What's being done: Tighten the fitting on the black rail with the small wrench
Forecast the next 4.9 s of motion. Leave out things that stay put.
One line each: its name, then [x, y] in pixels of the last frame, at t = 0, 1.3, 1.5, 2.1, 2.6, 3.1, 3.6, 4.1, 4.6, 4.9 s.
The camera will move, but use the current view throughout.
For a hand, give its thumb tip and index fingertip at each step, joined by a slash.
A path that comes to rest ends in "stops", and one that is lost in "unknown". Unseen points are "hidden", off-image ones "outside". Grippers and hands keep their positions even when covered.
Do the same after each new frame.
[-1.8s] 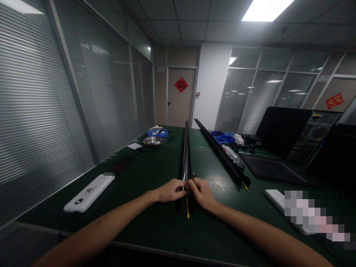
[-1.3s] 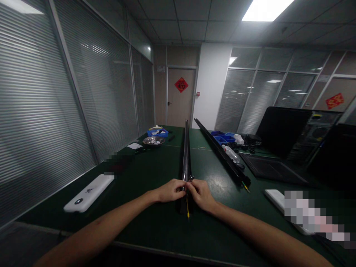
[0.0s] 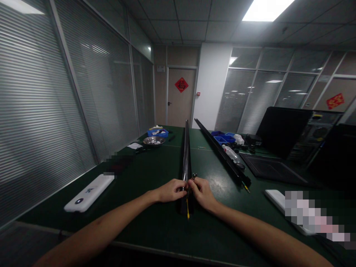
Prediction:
right hand: [189, 181]/[189, 190] [189, 182]/[189, 191] [189, 181]/[191, 192] [188, 183]/[188, 192] [188, 183]/[188, 192] [187, 182]/[188, 193] [188, 183]/[188, 192] [188, 183]/[187, 186] [192, 180]/[191, 183] [193, 179]/[191, 182]

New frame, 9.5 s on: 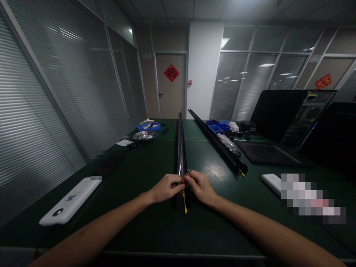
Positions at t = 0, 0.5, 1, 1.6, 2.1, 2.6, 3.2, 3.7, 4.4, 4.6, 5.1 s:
left hand: [186, 186]/[185, 190] [186, 185]/[184, 191] [185, 185]/[183, 191] [186, 185]/[183, 190] [186, 186]/[183, 190] [186, 186]/[184, 190] [186, 187]/[184, 190] [182, 182]/[184, 183] [135, 149]/[131, 145] [148, 152]/[150, 151] [182, 178]/[184, 181]

